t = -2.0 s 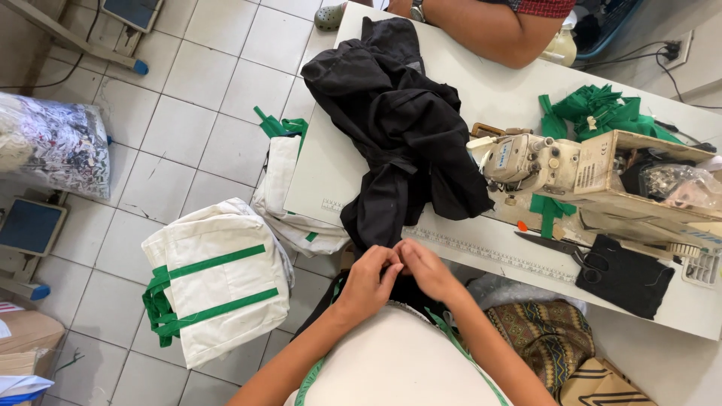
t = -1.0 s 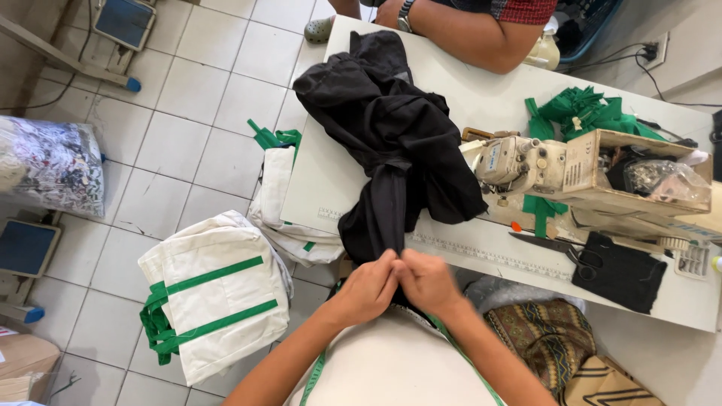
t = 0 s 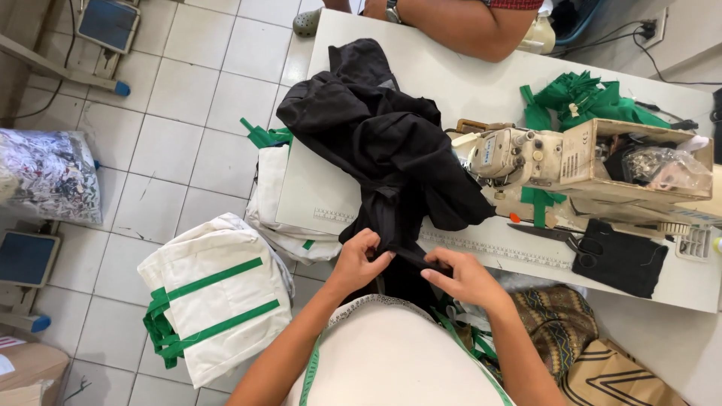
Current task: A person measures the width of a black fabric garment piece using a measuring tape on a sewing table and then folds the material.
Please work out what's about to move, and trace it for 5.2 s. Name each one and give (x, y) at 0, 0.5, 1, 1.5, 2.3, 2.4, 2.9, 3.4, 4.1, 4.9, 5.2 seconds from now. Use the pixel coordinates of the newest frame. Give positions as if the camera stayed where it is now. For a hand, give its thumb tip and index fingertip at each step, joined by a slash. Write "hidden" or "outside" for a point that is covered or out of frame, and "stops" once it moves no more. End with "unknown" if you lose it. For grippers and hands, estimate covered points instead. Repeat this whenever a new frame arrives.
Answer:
black fabric garment: (384, 149) (383, 147) (389, 147) (392, 150) (391, 153) (392, 152) (386, 159) (385, 166) (386, 168) (386, 180) (392, 191)
left hand: (392, 253)/(373, 256) (388, 243)/(380, 256) (386, 241)/(384, 259) (393, 239)/(399, 246) (384, 241)/(384, 257) (384, 238)/(385, 255) (379, 239)/(387, 252) (371, 248)/(369, 254) (377, 236)/(382, 244) (383, 235)/(394, 243) (385, 239)/(394, 247)
right hand: (424, 271)/(422, 268) (400, 243)/(399, 259) (395, 241)/(406, 252) (400, 228)/(400, 251) (403, 239)/(403, 254) (388, 239)/(396, 261) (384, 238)/(392, 261) (410, 245)/(414, 249) (388, 239)/(386, 254) (394, 228)/(405, 253) (405, 227)/(412, 252)

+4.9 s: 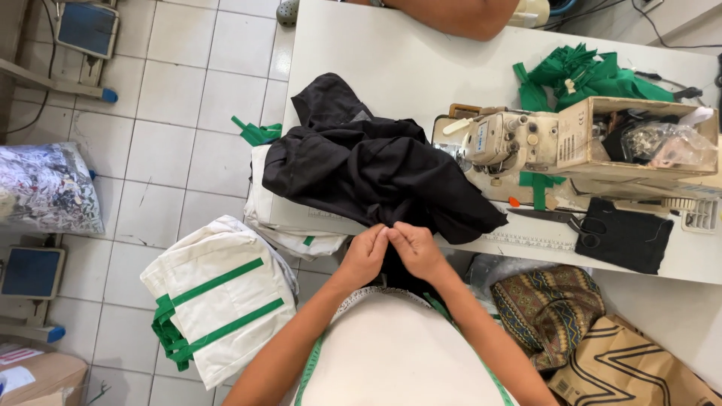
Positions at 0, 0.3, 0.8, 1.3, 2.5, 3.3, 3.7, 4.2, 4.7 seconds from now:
black fabric garment: (378, 175) (385, 186) (393, 186) (269, 146) (377, 104) (422, 114) (425, 111) (426, 100) (421, 97)
left hand: (380, 230)/(392, 237) (382, 234)/(392, 242) (361, 234)/(359, 223) (229, 90)/(184, 135) (418, 237)/(397, 211) (530, 252)/(506, 233) (510, 242)/(501, 229) (501, 230)/(501, 231) (498, 240)/(489, 223)
right hand: (389, 224)/(402, 248) (400, 223)/(409, 247) (389, 254)/(384, 247) (414, 225)/(412, 215) (408, 219)/(413, 189) (523, 233)/(515, 222) (519, 239)/(512, 218) (504, 240)/(509, 215) (497, 234)/(502, 215)

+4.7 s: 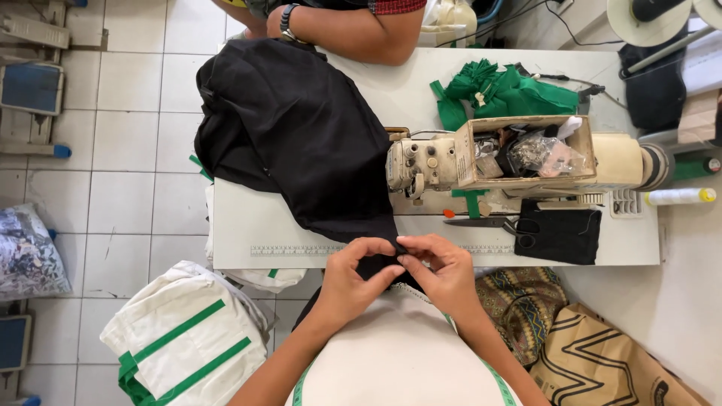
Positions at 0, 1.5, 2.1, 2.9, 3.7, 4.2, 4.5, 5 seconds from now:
black fabric garment: (307, 141) (311, 164) (300, 158) (319, 158) (317, 156) (317, 148) (315, 143) (308, 149)
dark metal scissors: (498, 222) (498, 222) (491, 219) (530, 248) (540, 244) (573, 233) (559, 233) (558, 234)
left hand: (399, 266)/(391, 250) (410, 291)/(394, 309) (393, 254)/(390, 279) (439, 273)/(436, 297) (446, 276)/(431, 299) (433, 265)/(427, 288) (424, 249)/(414, 267) (422, 268)/(413, 270)
right hand: (401, 260)/(402, 241) (425, 299)/(439, 315) (471, 238)/(473, 214) (481, 275)/(479, 266) (476, 279)/(487, 269) (501, 263)/(505, 254) (541, 238)/(522, 226) (433, 285)/(431, 262)

